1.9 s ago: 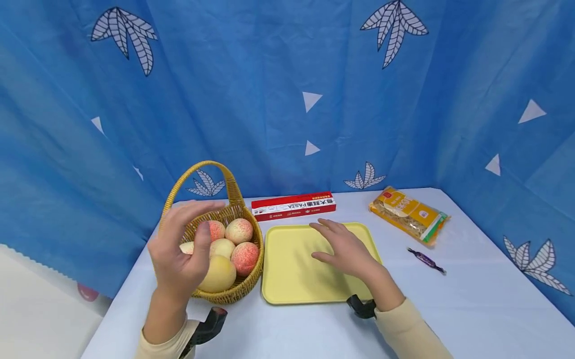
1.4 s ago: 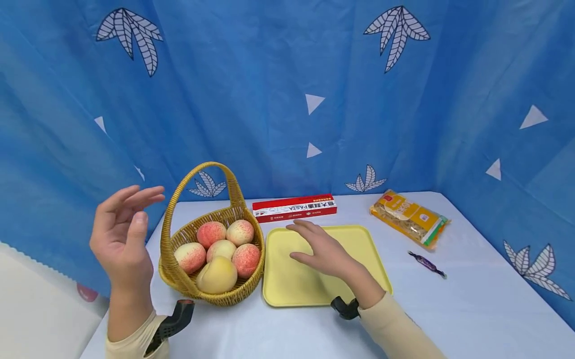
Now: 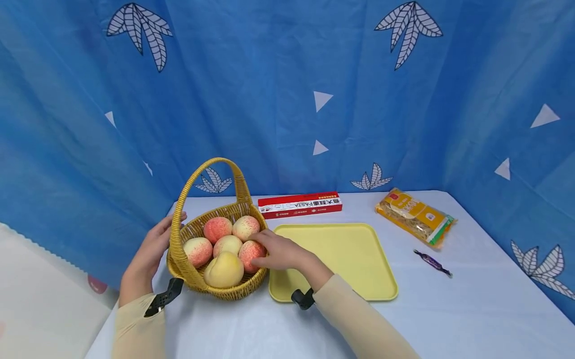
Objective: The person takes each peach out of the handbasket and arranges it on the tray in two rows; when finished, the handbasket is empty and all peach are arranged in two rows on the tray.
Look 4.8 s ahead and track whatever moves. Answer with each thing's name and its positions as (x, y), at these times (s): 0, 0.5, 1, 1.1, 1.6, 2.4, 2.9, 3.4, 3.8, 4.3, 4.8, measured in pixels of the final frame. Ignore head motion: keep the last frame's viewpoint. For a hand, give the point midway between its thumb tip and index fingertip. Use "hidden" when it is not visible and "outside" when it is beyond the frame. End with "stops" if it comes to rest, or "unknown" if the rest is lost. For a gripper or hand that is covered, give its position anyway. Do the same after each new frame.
pink-red peach: (252, 256) (252, 256) (252, 257) (252, 257) (252, 251) (259, 233) (275, 227) (287, 227) (292, 229) (290, 235) (291, 234)
right hand: (247, 253) (246, 254) (246, 254) (246, 254) (245, 248) (255, 230) (274, 224) (285, 219) (289, 227) stops

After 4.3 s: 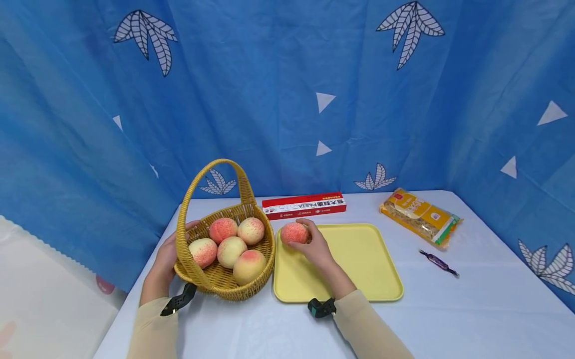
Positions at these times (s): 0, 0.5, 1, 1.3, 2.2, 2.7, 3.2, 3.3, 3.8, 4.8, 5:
right hand: (292, 233) (294, 232) (294, 232) (296, 229) (267, 232) (247, 254) (243, 262) (243, 262) (244, 263) (244, 258) (246, 253)

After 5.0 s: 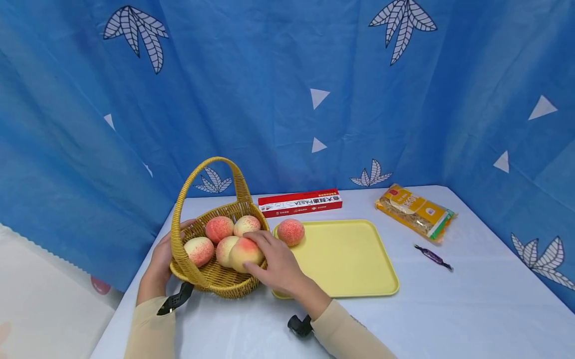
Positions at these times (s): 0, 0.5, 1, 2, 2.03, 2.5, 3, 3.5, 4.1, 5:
yellow peach with a pink blush: (246, 254) (252, 243) (267, 230) (295, 217) (297, 217) (310, 219) (319, 225) (323, 233) stops
right hand: (241, 251) (252, 236) (268, 224) (296, 209) (297, 209) (309, 211) (318, 217) (319, 224) (321, 224) (317, 218)

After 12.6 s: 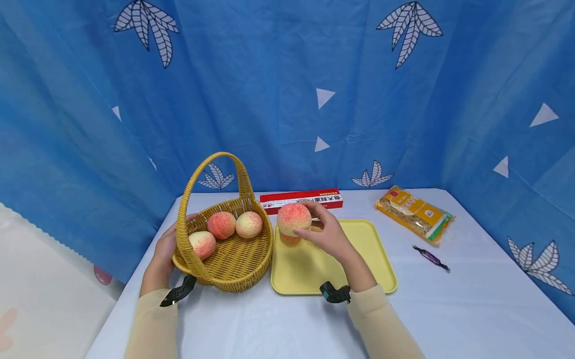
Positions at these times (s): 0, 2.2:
cream and pink speckled peach: (294, 219) (354, 224)
right hand: (296, 216) (357, 222)

